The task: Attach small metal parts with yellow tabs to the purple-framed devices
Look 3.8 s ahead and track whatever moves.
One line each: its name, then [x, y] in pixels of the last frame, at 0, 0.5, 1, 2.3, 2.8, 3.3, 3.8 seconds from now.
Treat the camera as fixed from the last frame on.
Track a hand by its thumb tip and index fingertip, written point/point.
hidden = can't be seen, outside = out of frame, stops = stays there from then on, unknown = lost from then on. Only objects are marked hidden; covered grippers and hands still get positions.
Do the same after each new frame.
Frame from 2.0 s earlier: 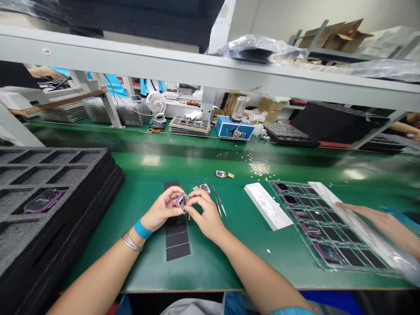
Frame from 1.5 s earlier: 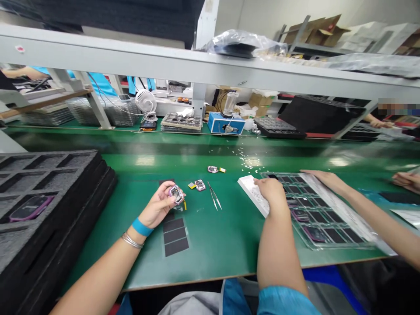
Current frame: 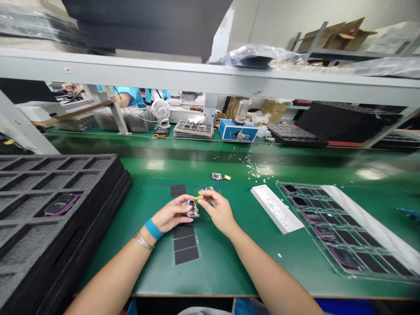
purple-framed device with yellow tab: [192, 208] [183, 207] [174, 210] [184, 213] [183, 214] [189, 211] [187, 207]
left hand: [192, 206]/[193, 199] [188, 203]/[187, 201] [177, 207]/[179, 202] [193, 207]/[190, 205] [193, 208]/[191, 205] [192, 210]/[194, 204] [186, 206]/[191, 199]
right hand: [200, 200]/[199, 194] [195, 202]/[193, 197] [184, 218]/[182, 220] [188, 212]/[192, 207] [188, 213]/[191, 210] [193, 201]/[193, 202] [189, 207]/[184, 208]

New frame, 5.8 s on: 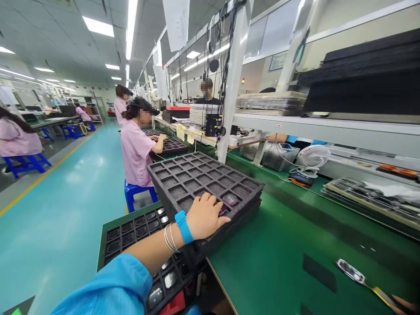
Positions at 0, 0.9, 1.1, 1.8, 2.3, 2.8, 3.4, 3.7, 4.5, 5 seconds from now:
left hand: [230, 219]/[222, 205] outside [377, 307]/[372, 300] outside [381, 300]/outside outside/[396, 314] outside outside outside outside

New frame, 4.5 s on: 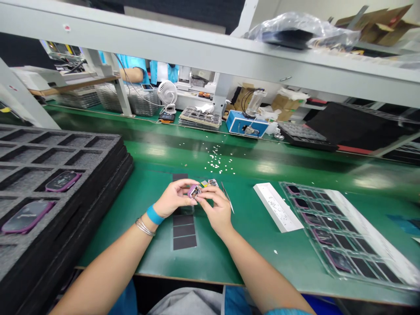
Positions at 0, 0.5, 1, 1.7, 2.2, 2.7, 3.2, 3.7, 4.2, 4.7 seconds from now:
purple-framed device with yellow tab: [194, 191] [195, 190] [191, 186] [196, 192] [187, 184] [195, 203] [172, 199] [172, 201] [187, 201] [189, 199]
left hand: [198, 204]/[198, 184] [198, 202]/[198, 184] [195, 191]/[193, 178] [198, 202]/[198, 186] [189, 186]/[188, 177] [202, 201]/[201, 197] [178, 197]/[180, 194] [179, 199]/[181, 196] [196, 196]/[192, 192] [197, 195]/[194, 192]
right hand: [199, 197]/[197, 197] [198, 196]/[198, 197] [271, 181]/[270, 182] [204, 195]/[201, 196] [198, 199]/[198, 195] [203, 193]/[199, 188] [181, 208]/[179, 208] [181, 208]/[179, 207] [194, 198]/[198, 199] [193, 200]/[198, 197]

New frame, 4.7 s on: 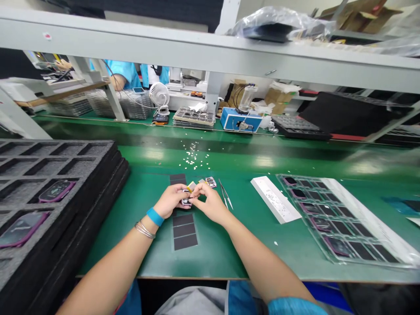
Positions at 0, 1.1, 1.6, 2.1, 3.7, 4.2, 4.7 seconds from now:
purple-framed device with yellow tab: [186, 199] [188, 198] [187, 191] [189, 192] hidden outside outside
purple-framed device with yellow tab: [211, 182] [211, 182] [211, 182] [211, 182] [209, 183] [192, 185] [188, 186]
right hand: [191, 200]/[195, 196] [196, 189]/[195, 189] [191, 196]/[187, 192] [189, 198]/[189, 184] [208, 187]/[205, 178] [196, 192]/[193, 181] [203, 185]/[202, 181]

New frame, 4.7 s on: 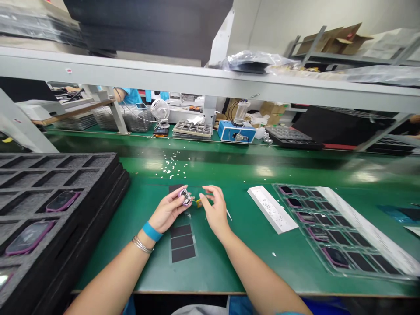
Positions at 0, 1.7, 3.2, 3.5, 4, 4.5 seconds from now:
purple-framed device with yellow tab: [186, 197] [186, 201] [185, 215] [169, 202] [169, 203] [175, 206]
left hand: [186, 197]/[188, 186] [187, 204]/[187, 190] [192, 209]/[190, 206] [176, 196]/[173, 195] [176, 198]/[172, 197] [181, 200]/[180, 198]
right hand: [200, 195]/[199, 192] [260, 182]/[257, 185] [190, 203]/[187, 199] [178, 213]/[175, 215] [175, 218]/[173, 222] [191, 201]/[192, 203]

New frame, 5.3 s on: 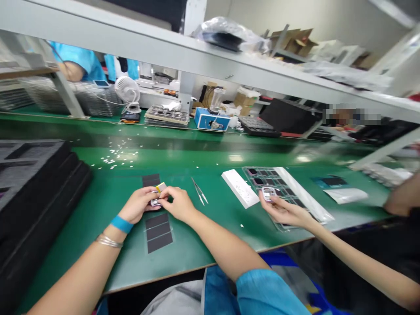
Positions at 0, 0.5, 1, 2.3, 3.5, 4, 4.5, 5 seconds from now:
purple-framed device with yellow tab: [156, 199] [160, 198] [158, 200] [164, 193] stops
left hand: [164, 195]/[162, 194] [165, 197]/[166, 190] [161, 196]/[165, 190] [167, 194]/[169, 186] stops
right hand: [160, 201]/[160, 200] [165, 189]/[164, 188] [162, 194]/[157, 193] [160, 201]/[159, 184] stops

